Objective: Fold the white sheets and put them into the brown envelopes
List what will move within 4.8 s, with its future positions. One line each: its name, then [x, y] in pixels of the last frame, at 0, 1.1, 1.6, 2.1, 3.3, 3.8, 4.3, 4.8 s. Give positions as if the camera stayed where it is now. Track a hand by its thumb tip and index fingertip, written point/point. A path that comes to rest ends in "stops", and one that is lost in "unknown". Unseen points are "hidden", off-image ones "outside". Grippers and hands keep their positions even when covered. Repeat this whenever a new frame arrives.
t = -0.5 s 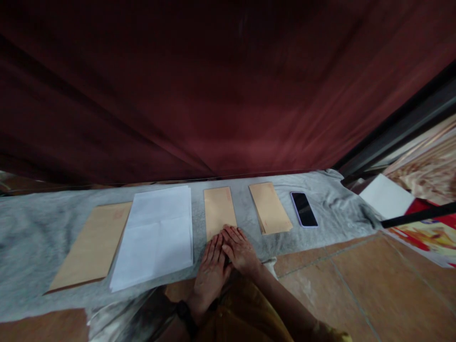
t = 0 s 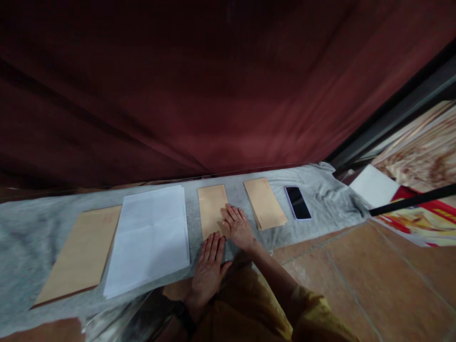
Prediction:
brown envelope: [214, 212] [216, 213] [220, 209] [267, 197] stops
left hand: [228, 259]/[224, 238] [204, 240]/[201, 233] [214, 236]/[211, 229] [267, 219]/[261, 216] [257, 209]/[257, 201] unknown
right hand: [224, 223]/[222, 210] [234, 234]/[233, 223] [238, 227]/[234, 221] [284, 210]/[278, 207] [279, 206]/[277, 202] [273, 200]/[272, 194] [285, 215]/[280, 211] [282, 217]/[278, 212]

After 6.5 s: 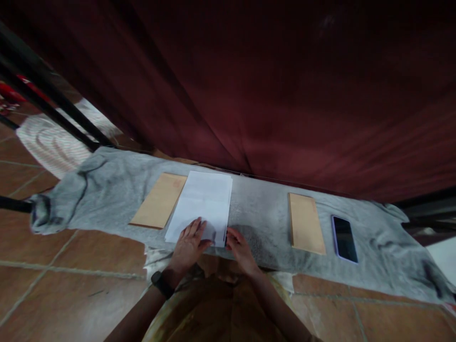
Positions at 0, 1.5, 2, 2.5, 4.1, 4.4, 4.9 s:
white paper sheet: [203, 206] [202, 205] [213, 216] [229, 239] [256, 220] [255, 222] [257, 227]
left hand: [209, 240]/[207, 224] [209, 242]/[206, 224] [179, 214]/[180, 213] unknown
right hand: [228, 237]/[225, 231] [218, 222]/[218, 221] unknown

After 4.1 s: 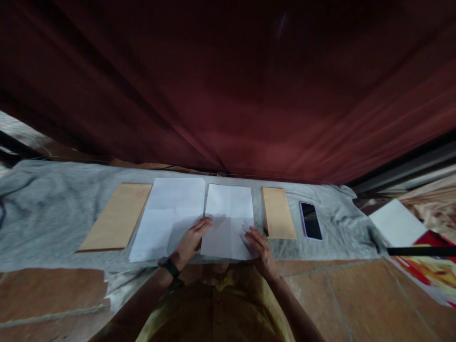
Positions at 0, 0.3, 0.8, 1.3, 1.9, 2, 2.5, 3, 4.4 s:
left hand: [201, 238]/[217, 229] [201, 234]/[216, 228] [245, 223]/[251, 212] [224, 214]/[225, 201] [229, 277]/[237, 246] [227, 280]/[237, 249] [204, 268]/[226, 252] [200, 253]/[222, 247] [216, 235]/[216, 232]

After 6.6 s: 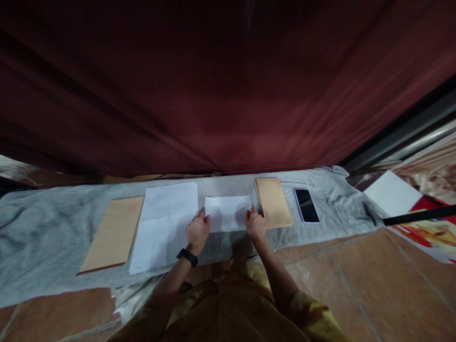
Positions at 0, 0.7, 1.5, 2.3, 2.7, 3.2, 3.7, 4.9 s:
left hand: [207, 218]/[204, 218] [207, 216]/[204, 217] [207, 216]/[203, 217] [231, 230]/[231, 219] [234, 233]/[234, 219] [234, 235]/[235, 220] [230, 235]/[232, 220] [232, 212]/[227, 200]

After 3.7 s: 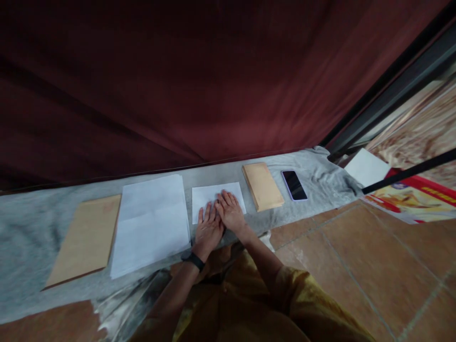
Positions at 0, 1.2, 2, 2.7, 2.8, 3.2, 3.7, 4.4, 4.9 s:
left hand: [221, 222]/[222, 208] [221, 199]/[215, 188] [219, 217]/[217, 204] [218, 218]/[217, 204] [219, 217]/[218, 204] [219, 217]/[218, 203] [218, 218]/[217, 204] [212, 214]/[202, 201] [211, 201]/[202, 190]
right hand: [217, 206]/[218, 195] [226, 208]/[228, 195] [227, 208]/[228, 194] [218, 203]/[218, 191] [221, 202]/[221, 191] [225, 202]/[226, 190] [218, 205]/[219, 194] [224, 209]/[224, 196] [224, 209]/[225, 196]

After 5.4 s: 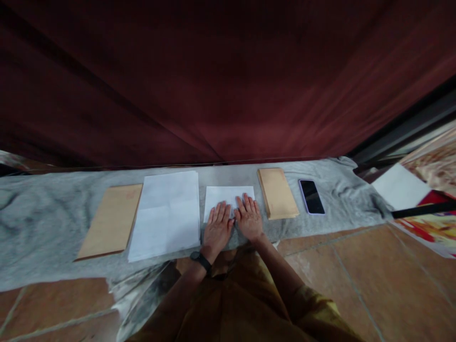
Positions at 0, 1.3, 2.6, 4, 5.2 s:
left hand: [230, 220]/[229, 205] [227, 227]/[227, 211] [214, 230]/[221, 226] [215, 215]/[215, 216] [214, 207]/[211, 211]
right hand: [236, 211]/[237, 198] [243, 192]/[240, 191] [256, 232]/[245, 225] [246, 212]/[246, 215] [247, 203]/[248, 205]

